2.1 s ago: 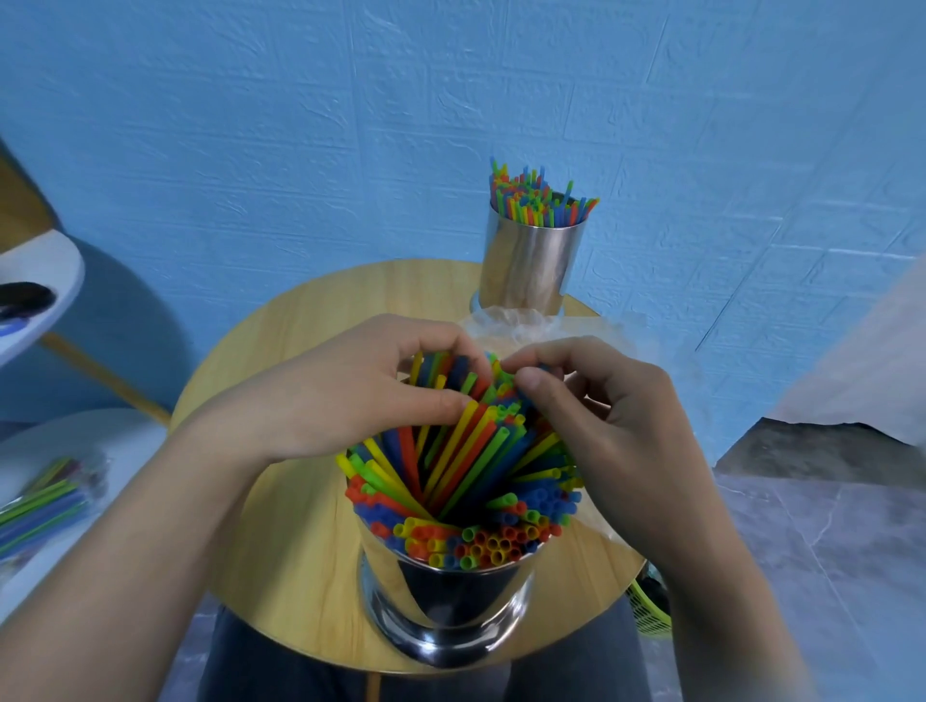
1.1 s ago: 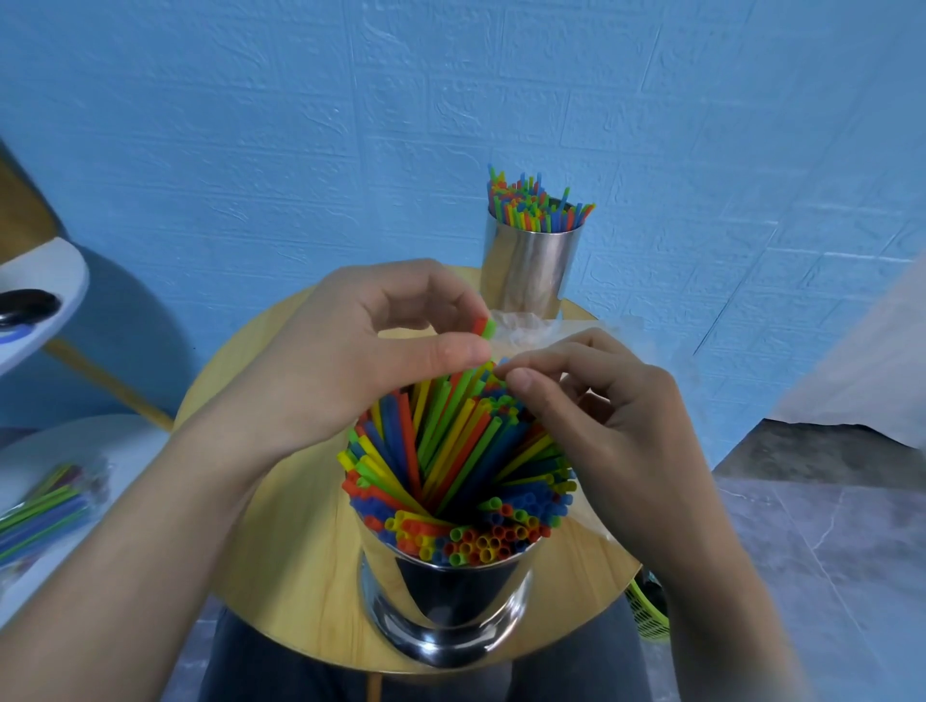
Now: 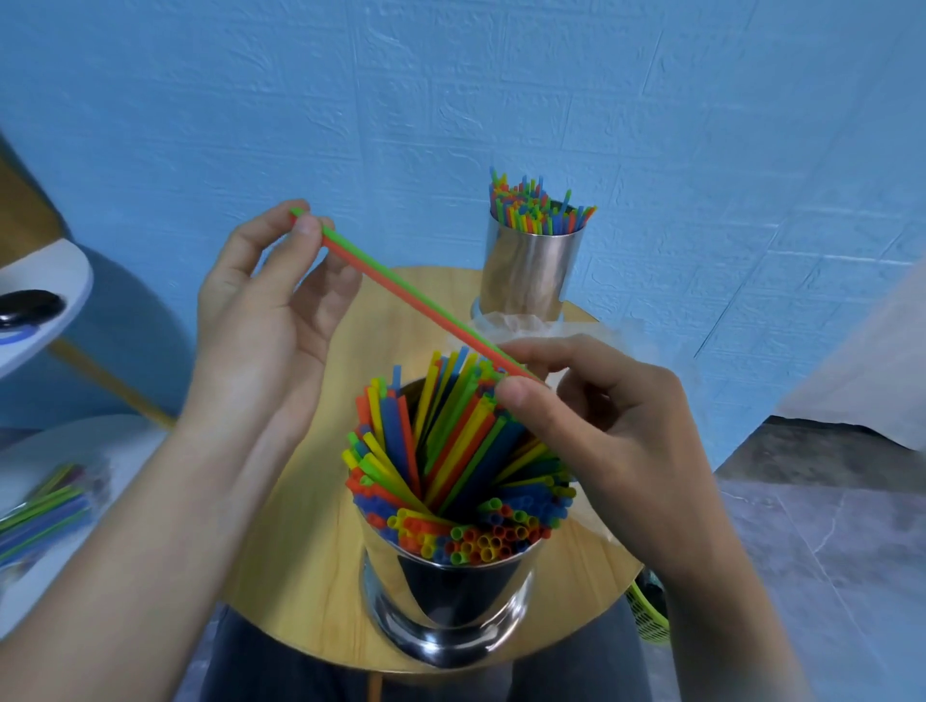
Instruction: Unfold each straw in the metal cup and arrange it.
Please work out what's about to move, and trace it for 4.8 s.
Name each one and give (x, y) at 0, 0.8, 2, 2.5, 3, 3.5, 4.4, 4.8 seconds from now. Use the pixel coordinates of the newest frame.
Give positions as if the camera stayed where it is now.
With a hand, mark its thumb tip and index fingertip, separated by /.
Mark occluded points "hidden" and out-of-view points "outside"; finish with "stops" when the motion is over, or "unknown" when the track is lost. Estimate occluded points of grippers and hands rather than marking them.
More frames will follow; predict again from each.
red and green straw pair: (415, 298) (557, 387) hidden hidden hidden hidden hidden hidden
red straw: hidden hidden (344, 268) (589, 329) (524, 399) hidden hidden hidden
green and yellow straw pair: hidden hidden hidden hidden hidden hidden (443, 404) (420, 317)
left hand: (318, 228)/(306, 214) (446, 385)/(460, 372) (277, 188)/(266, 150) (420, 320)/(417, 303) (463, 393)/(472, 360) (460, 383)/(450, 390) (483, 370)/(471, 358) (429, 233)/(423, 199)
right hand: (514, 384)/(495, 363) (586, 322)/(560, 370) (511, 388)/(509, 369) (645, 319)/(610, 319) (527, 365)/(522, 394) (530, 363)/(500, 373) (527, 367)/(499, 380) (528, 372)/(498, 380)

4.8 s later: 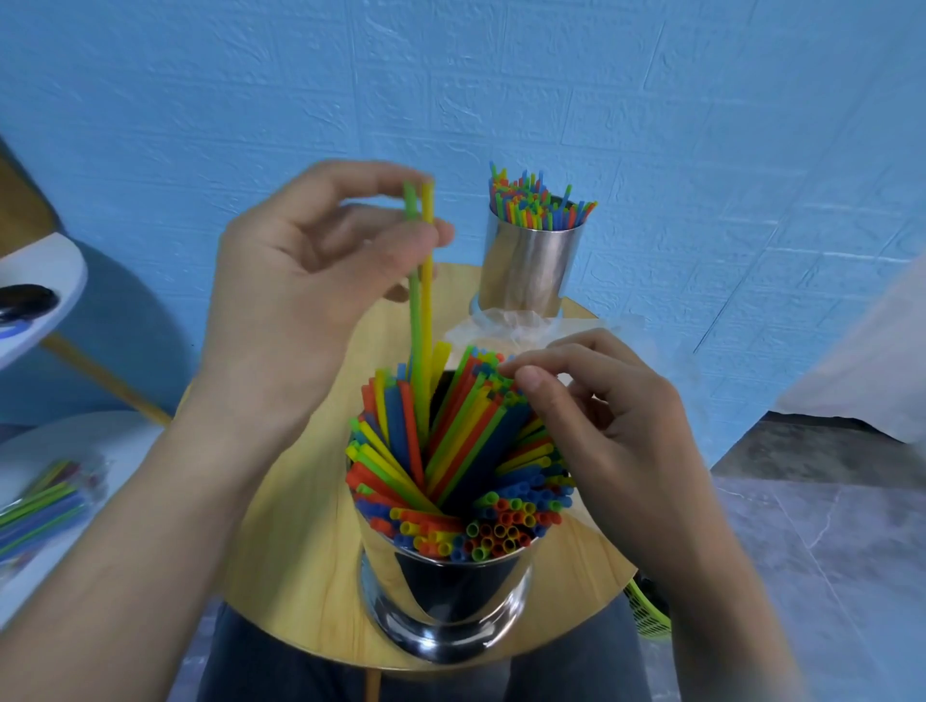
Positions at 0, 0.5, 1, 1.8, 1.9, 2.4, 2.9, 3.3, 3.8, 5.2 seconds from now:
green and yellow straw pair: (421, 311) (426, 295) (628, 368) (487, 445) (479, 451) stops
left hand: (430, 226)/(424, 192) (332, 211)/(310, 189) (442, 323)/(463, 297) (477, 403)/(464, 363) (474, 399)/(465, 359) (469, 394)/(449, 361) (466, 393)/(456, 360) (475, 405)/(459, 379) (469, 399)/(458, 340) (499, 348)/(502, 330)
right hand: (530, 368)/(498, 376) (505, 394)/(495, 357) (720, 299)/(662, 349) (525, 365)/(507, 402) (512, 381)/(510, 393) (507, 374)/(505, 401) (510, 377)/(505, 401) (509, 382)/(505, 403) (511, 382)/(502, 408) (512, 379)/(497, 396)

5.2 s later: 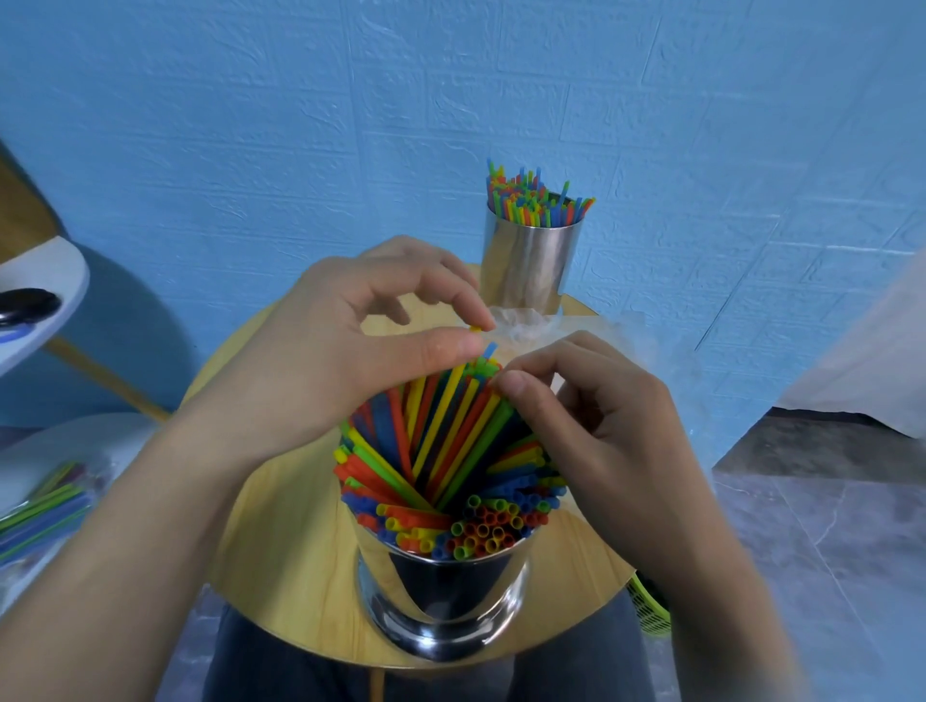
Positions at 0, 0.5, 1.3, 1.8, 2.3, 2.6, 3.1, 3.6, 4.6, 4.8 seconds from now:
yellow straw: (443, 405) (462, 308) (486, 414) (466, 442) (466, 442) (466, 442) hidden hidden hidden hidden
blue and green straw pair: hidden hidden hidden hidden hidden hidden hidden hidden (456, 422) (470, 401)
left hand: (491, 346)/(495, 327) (323, 211)/(313, 204) (437, 384)/(452, 367) (450, 377)/(462, 367) (456, 383)/(467, 362) (455, 379)/(457, 370) (461, 376)/(452, 367) (481, 379)/(476, 372) (495, 391)/(504, 376) (484, 383)/(491, 341)
right hand: (506, 376)/(492, 394) (490, 396)/(495, 338) (497, 393)/(503, 311) (512, 378)/(487, 339) (495, 375)/(469, 366) (493, 379)/(473, 373) (496, 368)/(484, 376) (498, 380)/(489, 368) (483, 377)/(486, 380) (498, 367)/(509, 374)

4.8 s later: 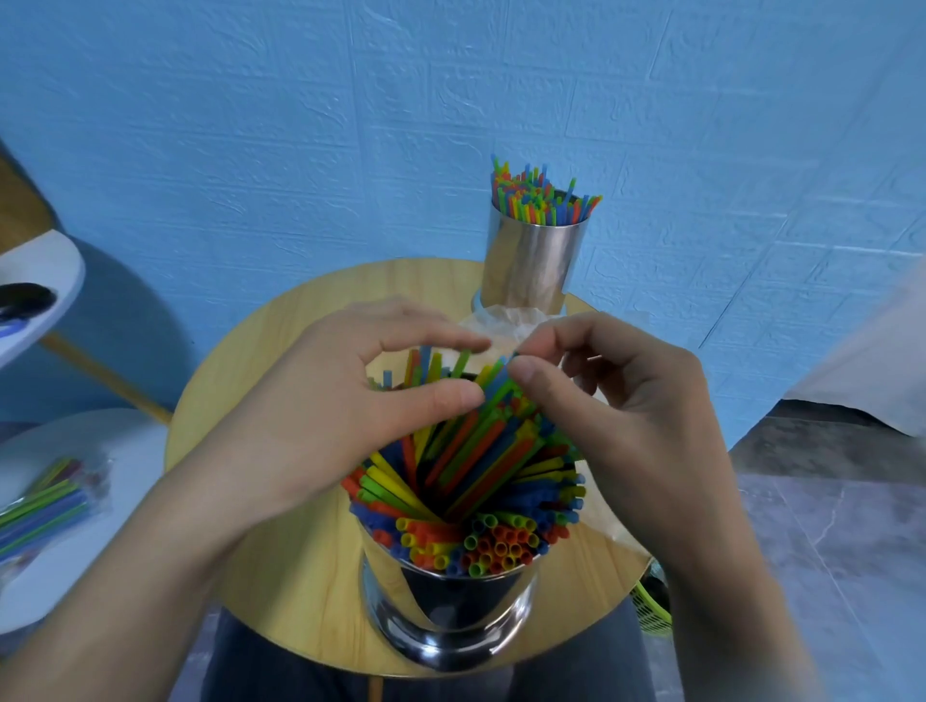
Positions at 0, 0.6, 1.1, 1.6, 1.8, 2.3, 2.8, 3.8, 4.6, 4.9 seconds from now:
blue and green straw pair: (479, 410) (369, 264) (586, 316) (524, 410) (507, 418) (469, 459) (469, 459) (469, 459) hidden hidden
green straw: hidden hidden hidden hidden hidden hidden (434, 403) (424, 318) (616, 345) (635, 345)
left hand: (494, 390)/(500, 346) (302, 151)/(324, 172) (448, 325)/(435, 327) (473, 372)/(472, 363) (458, 372)/(452, 366) (463, 367)/(472, 357) (473, 353)/(468, 347) (319, 244)/(312, 236) (440, 358)/(463, 370) (439, 357)/(449, 374)
right hand: (508, 373)/(520, 381) (504, 376)/(502, 337) (658, 292)/(624, 315) (534, 353)/(534, 390) (515, 370)/(529, 362) (492, 400)/(504, 397) (502, 378)/(498, 398) (512, 381)/(510, 352) (734, 282)/(667, 335) (757, 278)/(694, 337)

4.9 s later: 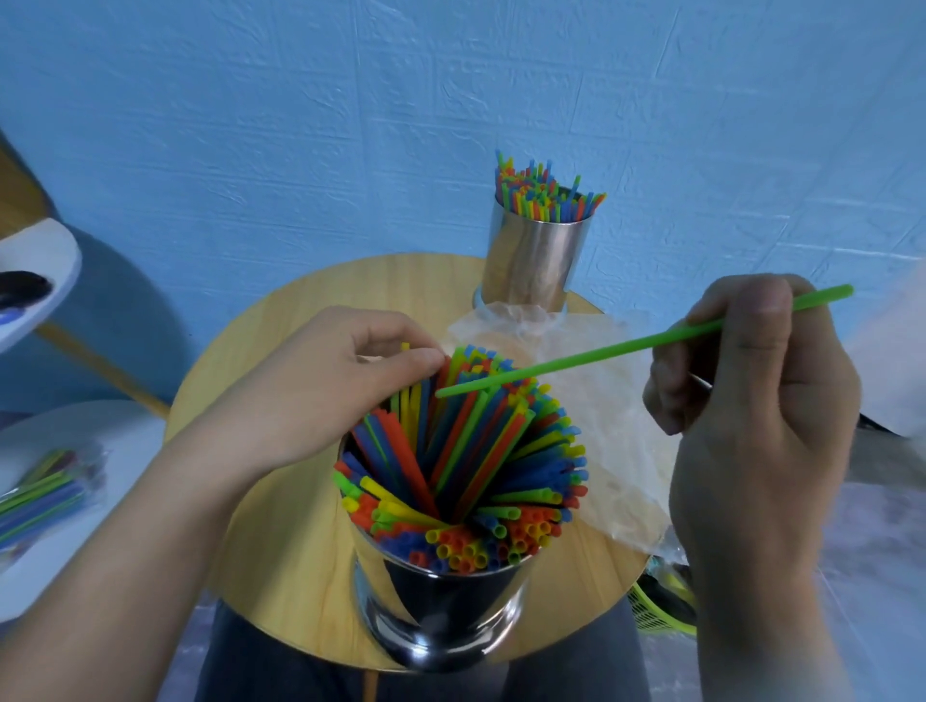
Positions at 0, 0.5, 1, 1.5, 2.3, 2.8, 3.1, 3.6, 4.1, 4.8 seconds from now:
green straw: (644, 343) (512, 443) (501, 467) (501, 467) (501, 467) (501, 467) (501, 467) hidden hidden hidden
blue straw: hidden hidden (441, 394) (445, 334) (527, 314) (521, 414) (506, 424) (485, 459) (485, 459) hidden
left hand: (443, 353)/(453, 370) (458, 358)/(485, 356) (489, 357)/(478, 346) (447, 262)/(473, 249) (384, 293)/(389, 300) (454, 365)/(465, 353) (443, 372)/(457, 359) (478, 399)/(485, 343) (458, 382)/(479, 356) (469, 393)/(473, 351)
right hand: (769, 277)/(705, 335) (520, 382)/(509, 375) (534, 367)/(512, 377) (535, 377)/(516, 387) (614, 332)/(597, 326) (537, 350)/(539, 394) (514, 380)/(516, 335) (510, 391)/(489, 388) (514, 395)/(491, 384) (502, 400)/(495, 388)

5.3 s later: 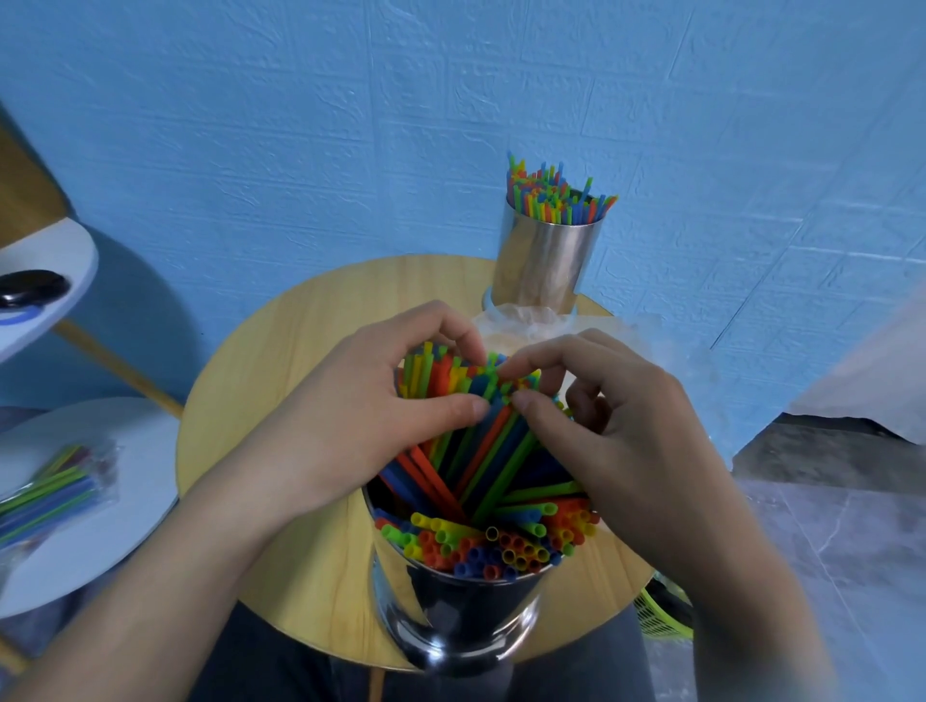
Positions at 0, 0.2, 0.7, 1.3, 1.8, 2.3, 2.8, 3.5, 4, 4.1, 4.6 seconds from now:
green straw: hidden hidden hidden hidden (472, 446) (458, 407) (495, 326) (529, 430) (508, 472) stops
yellow straw: hidden hidden hidden hidden hidden hidden hidden hidden hidden (445, 412) (408, 339)
left hand: (491, 405)/(484, 367) (494, 409)/(492, 366) (508, 425)/(506, 390) (495, 408)/(492, 386) (512, 408)/(511, 385) (498, 342)/(481, 314) (336, 244)/(328, 239) (478, 386)/(486, 358) (481, 370)/(472, 358) (478, 357)/(484, 347) (392, 224)/(392, 207)
right hand: (519, 397)/(499, 385) (515, 395)/(502, 391) (516, 403)/(498, 405) (506, 402)/(509, 403) (505, 388)/(516, 400) (511, 400)/(499, 398) (533, 376)/(527, 335) (517, 399)/(536, 336) (538, 371)/(508, 399) (537, 372)/(506, 400) (511, 411)/(503, 388)

